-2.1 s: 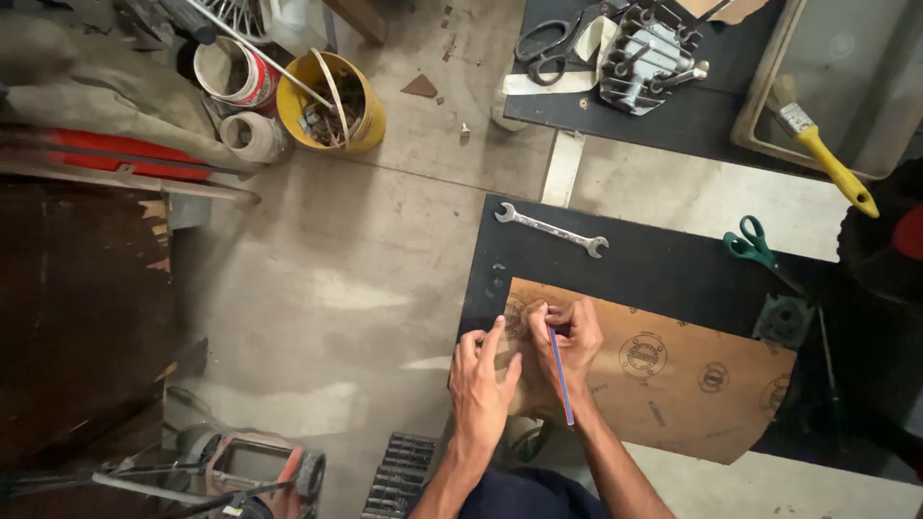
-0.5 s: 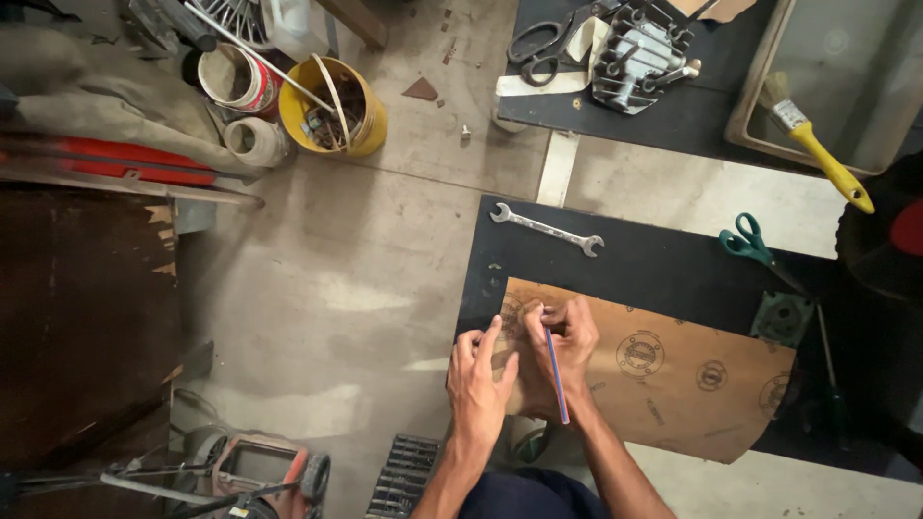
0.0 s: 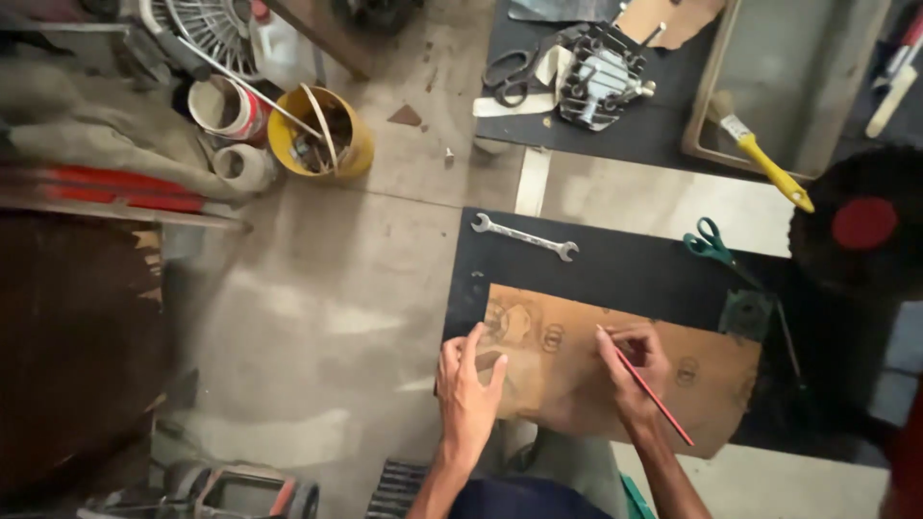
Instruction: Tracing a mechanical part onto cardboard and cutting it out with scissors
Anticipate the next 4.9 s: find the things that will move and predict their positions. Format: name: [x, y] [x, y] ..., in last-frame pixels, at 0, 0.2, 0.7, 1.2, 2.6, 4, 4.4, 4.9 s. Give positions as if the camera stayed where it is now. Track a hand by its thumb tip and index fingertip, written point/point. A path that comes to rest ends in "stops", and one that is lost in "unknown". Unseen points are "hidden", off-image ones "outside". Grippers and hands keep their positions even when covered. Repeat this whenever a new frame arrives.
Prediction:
red and blue pencil: [650, 392] [611, 393] [544, 409] [542, 403] [580, 369] stops
right hand: [602, 335]/[611, 342] [558, 350]/[571, 358] [520, 351]/[537, 376] [517, 347]/[535, 372] [525, 340]/[552, 352] [532, 331]/[556, 345] [534, 329]/[557, 345] [534, 324]/[560, 342]

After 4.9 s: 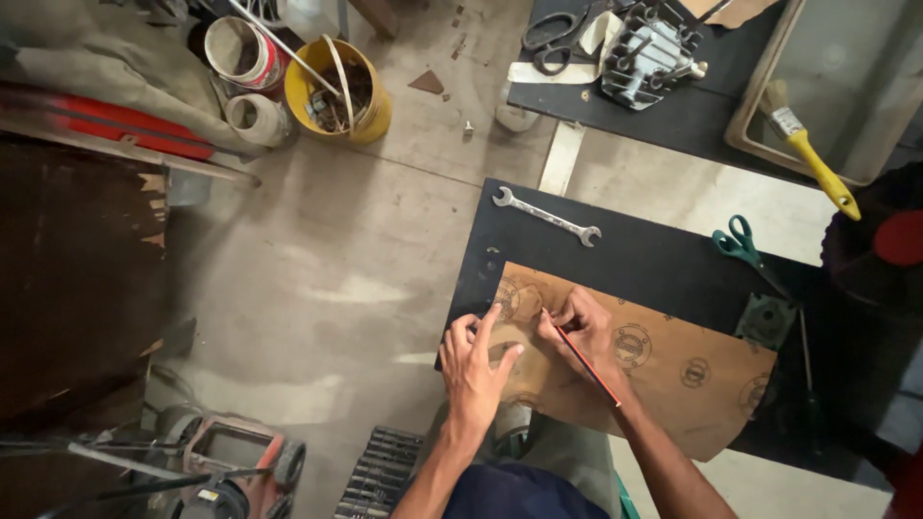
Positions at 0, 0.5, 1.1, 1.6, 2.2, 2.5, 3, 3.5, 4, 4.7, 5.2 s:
brown cardboard gasket sheet: [629, 356] [629, 356] [629, 356] [629, 356] [629, 356] [636, 376] [622, 396] [615, 396] [678, 450] outside [665, 397]
red and blue pencil: [584, 362] [583, 360] [579, 350] [574, 348] [653, 370] [769, 416] [724, 416] [806, 415] [904, 461] [902, 495] [902, 495]
left hand: [519, 350]/[497, 308] [518, 349]/[497, 308] [519, 349]/[498, 308] [518, 349]/[498, 307] [516, 351]/[497, 309] [513, 342]/[492, 307] [507, 357]/[511, 336] [473, 310]/[473, 294] [542, 401]/[521, 355] [555, 396]/[593, 360] outside
right hand: [545, 311]/[569, 331] [546, 308]/[568, 328] [540, 301]/[560, 323] [540, 296]/[558, 320] [600, 310]/[620, 318] [694, 404]/[693, 410] [670, 398]/[674, 379] [713, 395]/[725, 374] [779, 429]/[777, 406] [733, 404]/[757, 381] [678, 410]/[678, 402]

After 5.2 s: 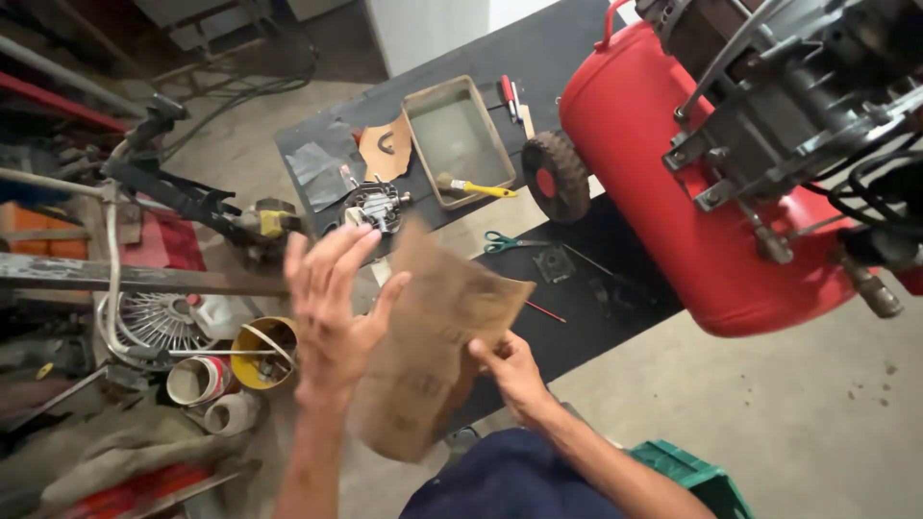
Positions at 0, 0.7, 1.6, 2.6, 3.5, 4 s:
brown cardboard gasket sheet: [430, 339] [439, 366] [442, 379] stops
square metal valve plate with green gasket: [554, 265] [554, 265] [552, 263] [549, 263] [490, 296] [490, 305]
left hand: [412, 278]/[377, 236] [472, 395]/[475, 357] [487, 406]/[473, 375] [480, 390]/[467, 372] [476, 300]/[481, 295] [475, 307]/[486, 297]
right hand: [459, 341]/[466, 338] [554, 353]/[543, 347] [559, 272]/[569, 260] [534, 277]/[568, 255] [476, 316]/[506, 281] [512, 314]/[516, 304]

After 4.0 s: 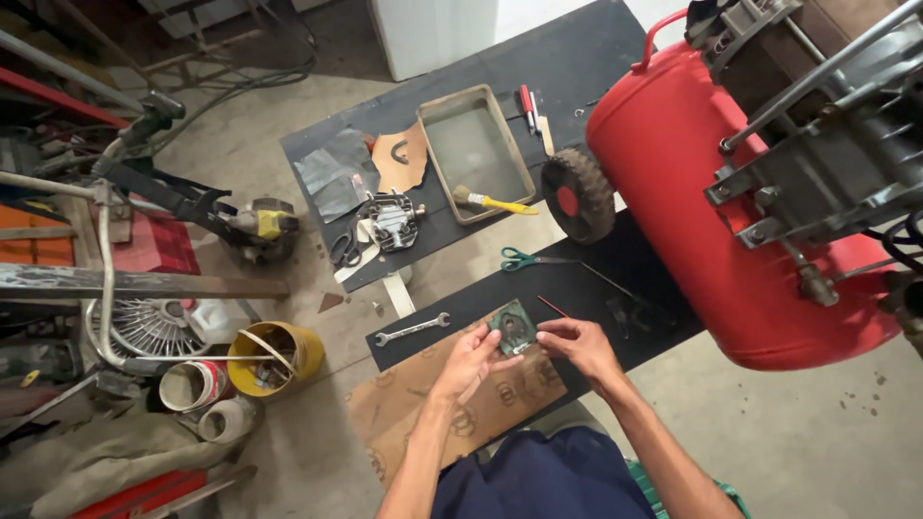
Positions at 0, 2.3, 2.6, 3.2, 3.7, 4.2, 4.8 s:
brown cardboard gasket sheet: [451, 404] [451, 404] [451, 404] [462, 382] [472, 369] [473, 368] [492, 365]
red and blue pencil: [557, 310] [557, 310] [557, 310] [557, 310] [571, 315] [573, 300] [583, 312]
square metal valve plate with green gasket: [512, 327] [444, 122] stops
left hand: [500, 332]/[509, 320] [466, 388]/[461, 370] [443, 384]/[440, 370] [368, 421]/[355, 417] [385, 415]/[363, 413] [380, 422]/[356, 421] [403, 408]/[364, 410]
right hand: [536, 338]/[538, 326] [461, 122]/[448, 108] [527, 259]/[523, 251] [536, 352]/[548, 337] [573, 320]/[571, 308] [584, 315]/[584, 303] [586, 325]/[580, 315]

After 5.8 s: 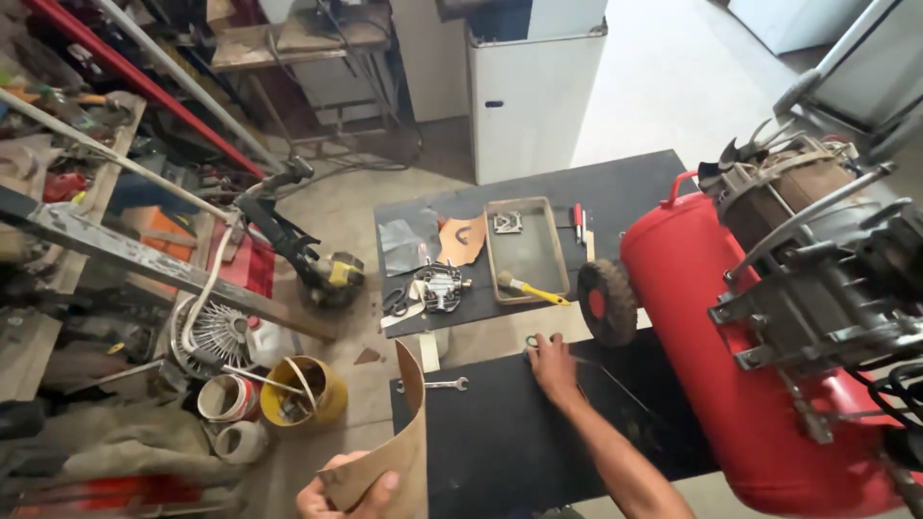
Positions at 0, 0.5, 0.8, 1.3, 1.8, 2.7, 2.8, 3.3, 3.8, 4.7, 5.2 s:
brown cardboard gasket sheet: [397, 454] [403, 475] [397, 477] [390, 468] [394, 463] [425, 431] [421, 420] [420, 400] [427, 424] [455, 460] [459, 470]
green-handled scissors: [542, 345] [534, 387] [540, 390] [542, 396] [538, 322] [531, 361] [535, 364] [553, 378] [552, 380] [543, 420] [539, 444]
left hand: [395, 474]/[380, 465] [387, 464]/[381, 443] [353, 461]/[359, 423] [332, 444]/[339, 405] [332, 422]/[355, 383] [357, 369]/[349, 356] [355, 370]/[352, 359] [359, 375]/[357, 365] [371, 381]/[370, 369] [508, 508]/outside [514, 495]/[511, 496]
right hand: [528, 350]/[535, 339] [546, 406]/[535, 398] [546, 407]/[547, 394] [550, 421]/[555, 409] [524, 355]/[524, 334] [492, 402]/[509, 366] [499, 403]/[516, 372] [505, 412]/[523, 386] [517, 421]/[518, 390] [532, 446]/[535, 429] [546, 479]/[547, 452]

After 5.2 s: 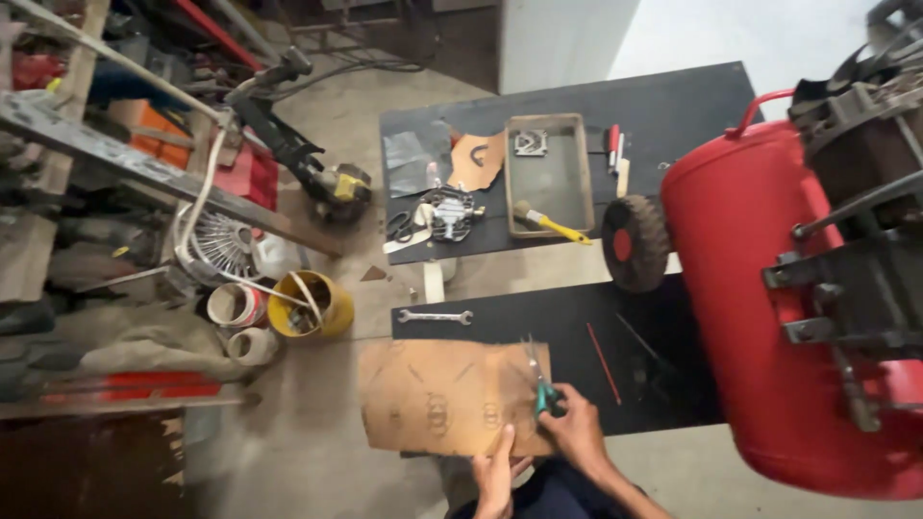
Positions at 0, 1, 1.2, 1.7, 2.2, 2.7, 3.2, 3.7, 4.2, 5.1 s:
brown cardboard gasket sheet: [457, 396] [465, 400] [468, 396] [477, 349] [429, 321] [420, 313] [425, 323] [452, 326] [455, 332] [473, 335]
green-handled scissors: [539, 381] [569, 389] [569, 386] [619, 357] [571, 438] [550, 448] [555, 456] [547, 459] [553, 452] [559, 452]
left hand: [510, 428]/[507, 427] [532, 423]/[535, 420] [531, 416]/[536, 407] [503, 403]/[489, 379] [464, 399]/[438, 365] [443, 396]/[434, 367] [452, 408]/[435, 381] [473, 413]/[478, 391] [478, 422]/[455, 398] [500, 440]/[482, 421]
right hand: [543, 415]/[547, 389] [563, 405]/[563, 393] [562, 400]/[561, 384] [600, 389]/[594, 368] [569, 497]/[544, 441] [518, 497]/[533, 457] [548, 517]/[524, 461] outside/[522, 471] [541, 517]/[527, 453] outside/[540, 477]

